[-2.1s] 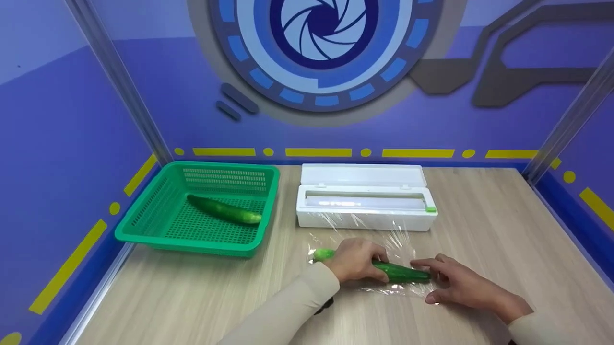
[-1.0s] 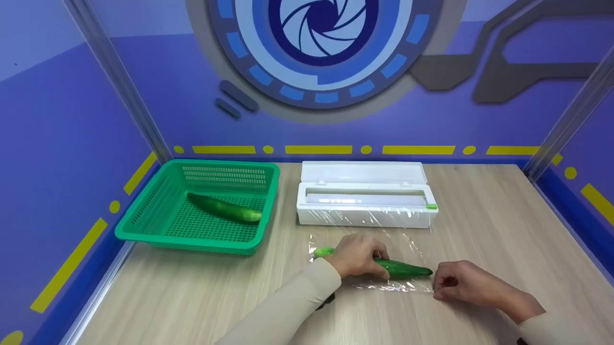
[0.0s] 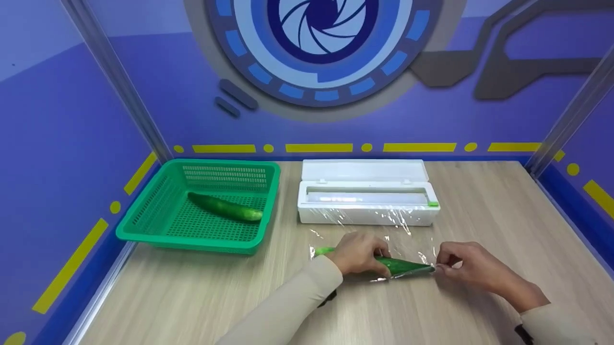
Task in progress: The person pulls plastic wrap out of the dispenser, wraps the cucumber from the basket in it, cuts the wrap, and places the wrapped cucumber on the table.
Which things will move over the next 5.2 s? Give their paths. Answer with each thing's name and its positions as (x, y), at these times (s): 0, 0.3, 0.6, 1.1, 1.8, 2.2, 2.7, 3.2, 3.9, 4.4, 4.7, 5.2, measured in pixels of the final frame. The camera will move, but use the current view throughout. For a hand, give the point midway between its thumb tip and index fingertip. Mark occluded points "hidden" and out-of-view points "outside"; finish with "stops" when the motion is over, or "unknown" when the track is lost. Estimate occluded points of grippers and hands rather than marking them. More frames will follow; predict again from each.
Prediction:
left hand: (391, 271) (391, 272) (391, 272) (392, 272) (392, 271) (394, 270) (380, 278) (328, 282) (325, 287) (323, 270) (325, 261) (323, 251)
right hand: (441, 270) (436, 264) (429, 264) (426, 267) (423, 266) (420, 275) (422, 277) stops

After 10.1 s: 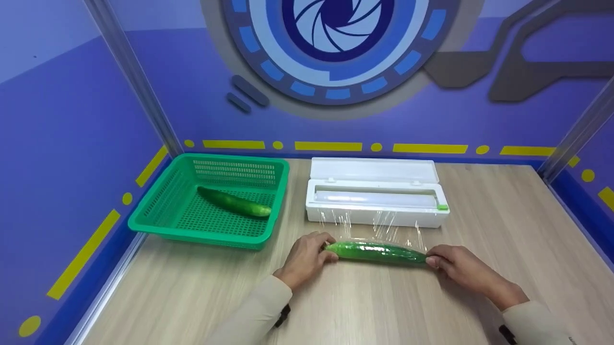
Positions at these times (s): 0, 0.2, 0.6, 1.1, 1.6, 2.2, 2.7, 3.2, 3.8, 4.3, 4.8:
right hand: (427, 264) (429, 260) (430, 268) (427, 267) (428, 263) (429, 262) (428, 262) (428, 262) (430, 264) (432, 246) (449, 214)

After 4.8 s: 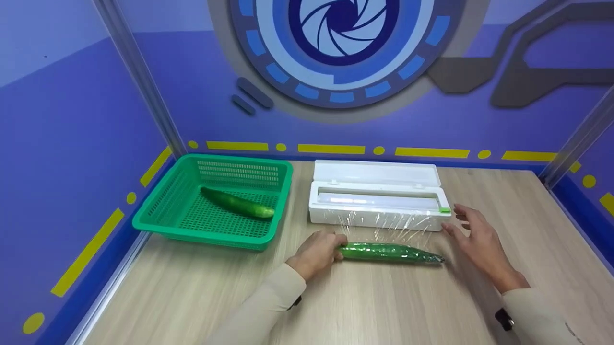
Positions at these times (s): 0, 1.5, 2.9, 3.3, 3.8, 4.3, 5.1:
left hand: (348, 256) (347, 257) (377, 233) (405, 215) (422, 209) (439, 212) (445, 213)

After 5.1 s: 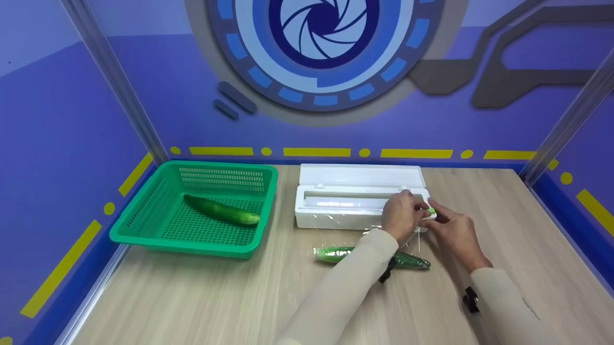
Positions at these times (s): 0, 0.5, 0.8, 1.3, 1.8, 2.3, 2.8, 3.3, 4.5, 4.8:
small green slide cutter: (430, 211) (427, 211) (423, 211) (423, 211) (423, 212) (422, 211) (418, 211) (404, 211) (378, 209) (371, 210)
left hand: (431, 214) (426, 213) (424, 214) (427, 213) (422, 217) (419, 216) (414, 218) (403, 216) (378, 213) (372, 214)

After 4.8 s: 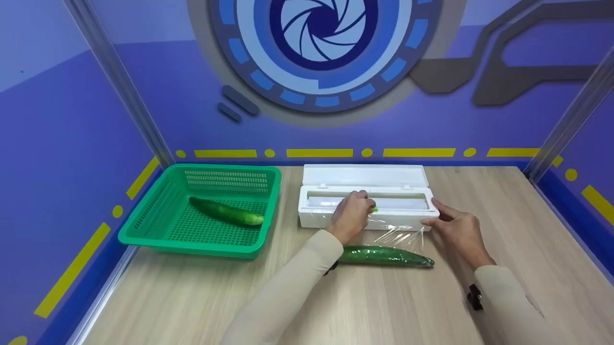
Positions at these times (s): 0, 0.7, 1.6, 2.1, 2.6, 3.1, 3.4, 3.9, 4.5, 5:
small green slide cutter: (374, 209) (371, 208) (370, 208) (366, 208) (345, 208) (325, 206) (314, 206) (308, 206) (309, 209) hidden
left hand: (375, 214) (375, 210) (371, 211) (367, 212) (347, 211) (327, 209) (316, 208) (313, 206) (323, 212) (323, 216)

